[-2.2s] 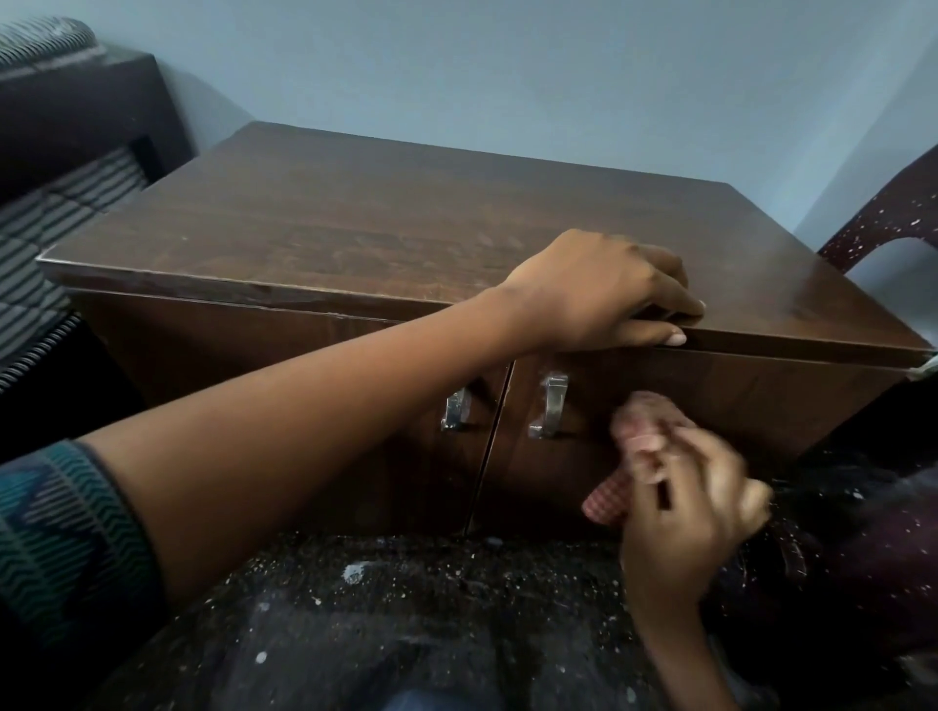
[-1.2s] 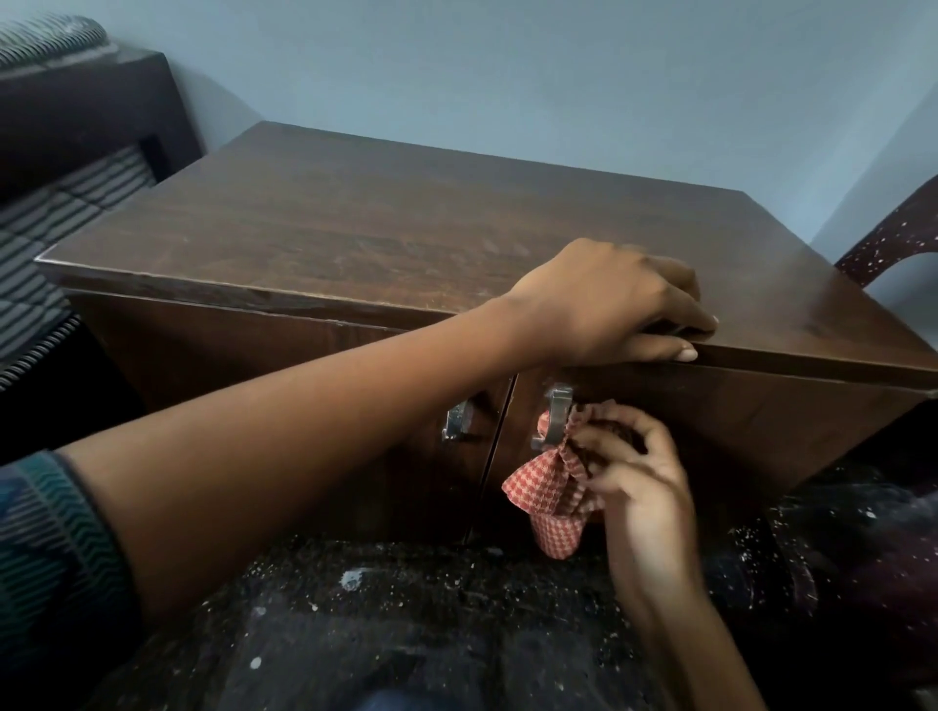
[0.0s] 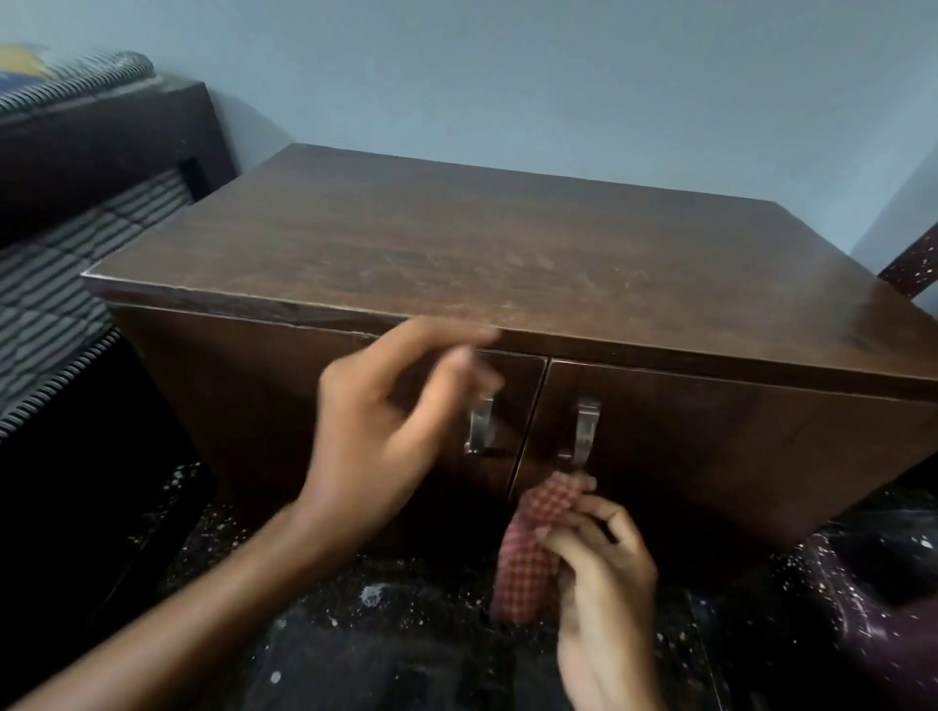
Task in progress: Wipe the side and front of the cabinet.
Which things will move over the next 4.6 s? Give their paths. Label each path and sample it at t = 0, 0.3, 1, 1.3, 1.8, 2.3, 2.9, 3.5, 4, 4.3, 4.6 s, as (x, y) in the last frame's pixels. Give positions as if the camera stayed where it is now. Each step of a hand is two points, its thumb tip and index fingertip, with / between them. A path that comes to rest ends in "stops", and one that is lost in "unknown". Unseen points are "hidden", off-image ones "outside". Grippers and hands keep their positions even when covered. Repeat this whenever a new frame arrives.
red checkered cloth: (531, 547) (402, 581) (451, 514) (460, 521) (455, 512) (453, 504) (447, 506) (460, 513) (791, 430) (632, 379) (895, 500)
left hand: (472, 357)/(496, 342) (420, 515)/(427, 486) (458, 431)/(464, 404) (466, 439)/(471, 419) (464, 439)/(470, 412) (463, 456)/(469, 418) (457, 445)/(463, 417) (474, 428)/(474, 447) (556, 380)/(573, 373) (553, 357)/(578, 353) (648, 399)/(665, 394)
right hand: (532, 528)/(560, 498) (424, 521)/(411, 468) (499, 517)/(485, 506) (508, 523)/(494, 516) (503, 491)/(494, 411) (464, 531)/(478, 445) (469, 514)/(501, 432) (408, 549)/(470, 453) (741, 456)/(813, 426) (594, 400)/(602, 372) (835, 514)/(896, 483)

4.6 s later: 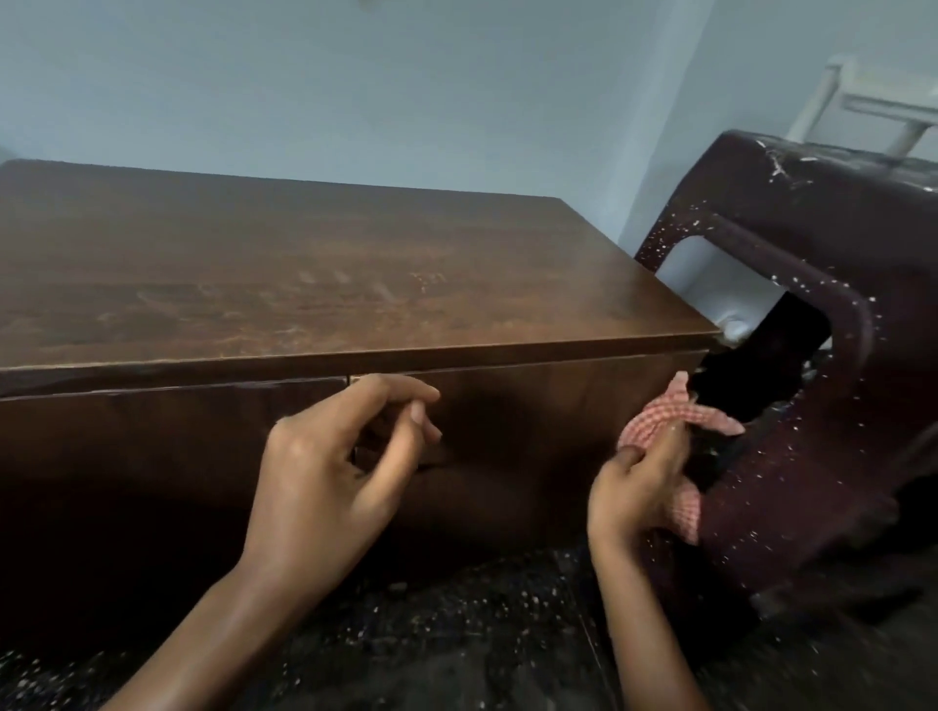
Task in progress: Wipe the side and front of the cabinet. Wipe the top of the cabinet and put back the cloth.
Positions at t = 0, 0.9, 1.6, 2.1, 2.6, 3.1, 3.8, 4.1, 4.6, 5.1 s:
red checkered cloth: (667, 432) (453, 308) outside (521, 302) (153, 262) (119, 197) (554, 233) (365, 227) (31, 263) (5, 279)
left hand: (424, 404)/(444, 394) (342, 366)/(367, 345) outside outside outside outside outside/(19, 210) outside outside outside
right hand: (632, 454)/(666, 418) (403, 349)/(402, 328) outside (481, 292)/(503, 261) outside outside/(32, 169) (510, 187)/(554, 193) (289, 190)/(341, 176) outside outside

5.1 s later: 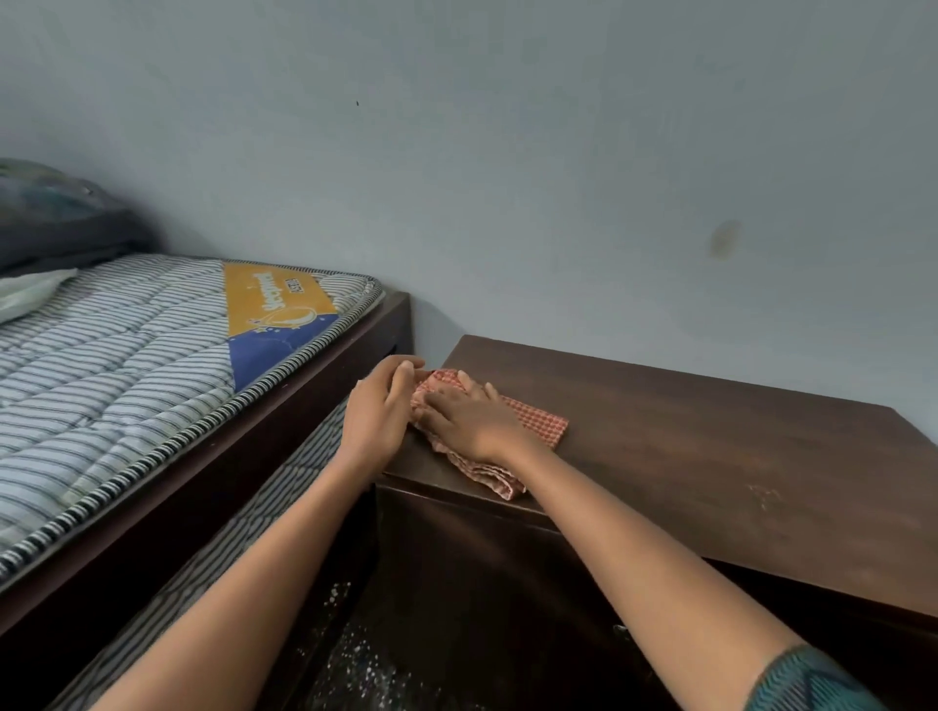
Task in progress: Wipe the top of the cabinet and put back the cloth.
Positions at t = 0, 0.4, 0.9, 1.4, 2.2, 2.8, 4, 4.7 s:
red checkered cloth: (484, 428) (511, 418) (551, 374) (926, 476) (577, 475) (481, 472) outside outside
left hand: (405, 361)/(425, 361) (443, 361)/(455, 362) (491, 413)/(488, 389) (495, 420)/(487, 402) (458, 393)/(465, 378) (384, 428)/(404, 413) outside outside
right hand: (418, 409)/(419, 392) (444, 395)/(440, 374) (514, 351)/(518, 341) (877, 432)/(905, 432) (526, 427)/(551, 405) (397, 483)/(392, 428) outside outside

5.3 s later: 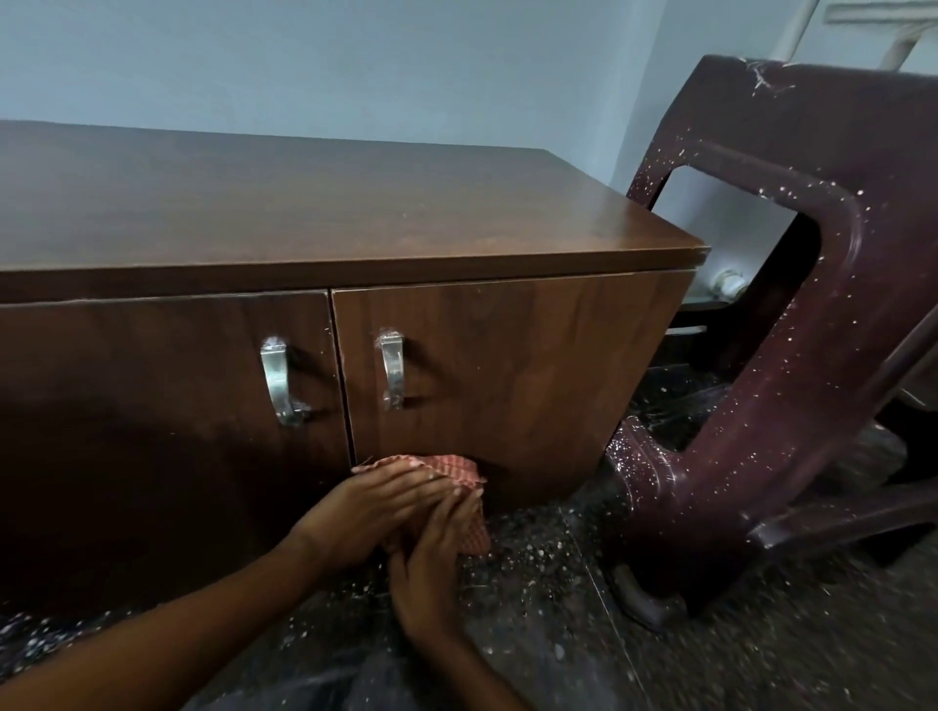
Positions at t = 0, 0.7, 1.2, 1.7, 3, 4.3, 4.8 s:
red checkered cloth: (440, 484) (306, 478) (173, 496) outside (300, 507) (591, 279) (513, 404)
left hand: (386, 519)/(441, 470) (263, 523)/(245, 458) (104, 599)/(74, 522) outside (100, 402)/(79, 326) (420, 406)/(439, 336) (429, 440)/(465, 391)
right hand: (395, 536)/(456, 488) (301, 518)/(263, 460) (139, 555)/(84, 516) outside (290, 540)/(218, 513) (565, 272)/(640, 215) unknown

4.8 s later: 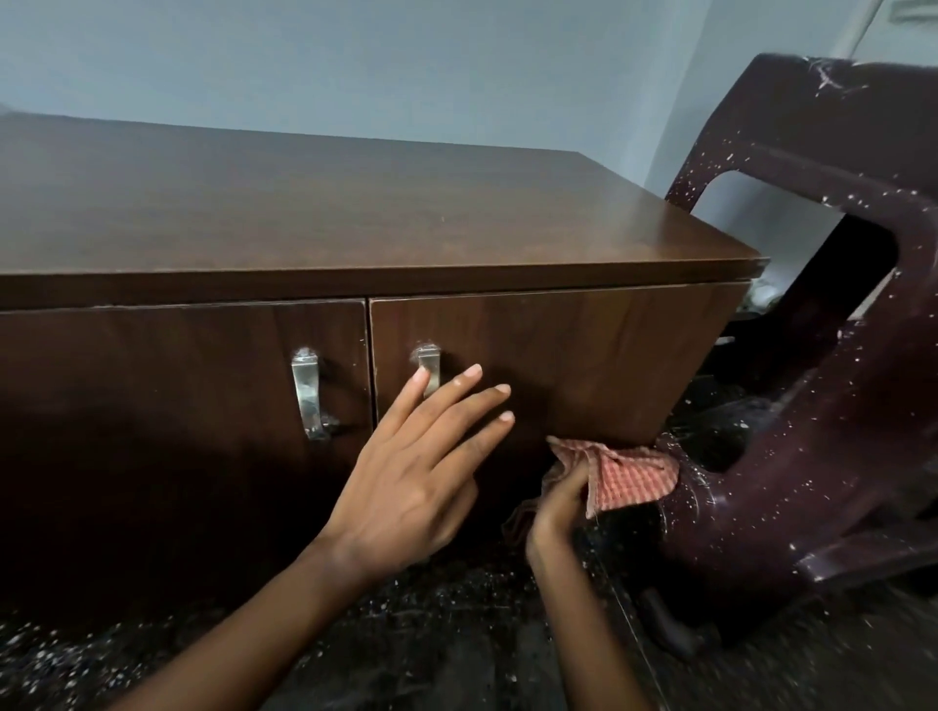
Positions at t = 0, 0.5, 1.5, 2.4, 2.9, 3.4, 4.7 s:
red checkered cloth: (554, 422) (483, 523) (428, 608) hidden hidden hidden outside
left hand: (465, 459)/(504, 407) (445, 474)/(466, 482) (369, 558)/(380, 523) unknown

